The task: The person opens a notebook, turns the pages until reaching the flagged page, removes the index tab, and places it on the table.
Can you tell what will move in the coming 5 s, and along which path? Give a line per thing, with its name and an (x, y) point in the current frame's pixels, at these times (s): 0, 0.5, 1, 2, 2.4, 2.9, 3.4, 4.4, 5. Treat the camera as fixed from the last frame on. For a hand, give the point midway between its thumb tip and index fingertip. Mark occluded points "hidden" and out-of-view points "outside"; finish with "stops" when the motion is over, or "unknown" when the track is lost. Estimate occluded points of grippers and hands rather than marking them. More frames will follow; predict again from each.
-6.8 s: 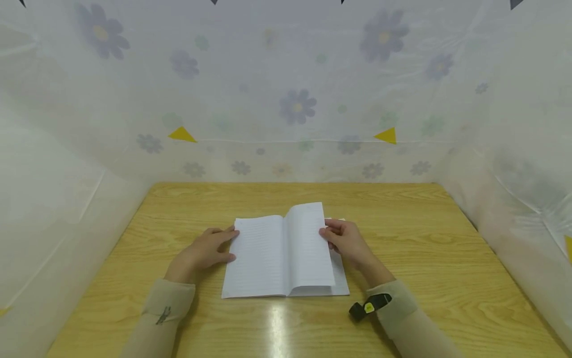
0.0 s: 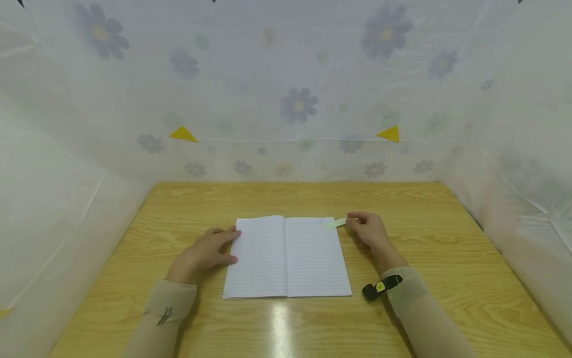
pale green index tab: (336, 224) (336, 224) (337, 223) (337, 222) (337, 222) (337, 222) (341, 220) (362, 223) (365, 226)
right hand: (350, 217) (349, 218) (347, 220) (348, 218) (350, 219) (351, 219) (353, 217) (376, 221) (381, 224)

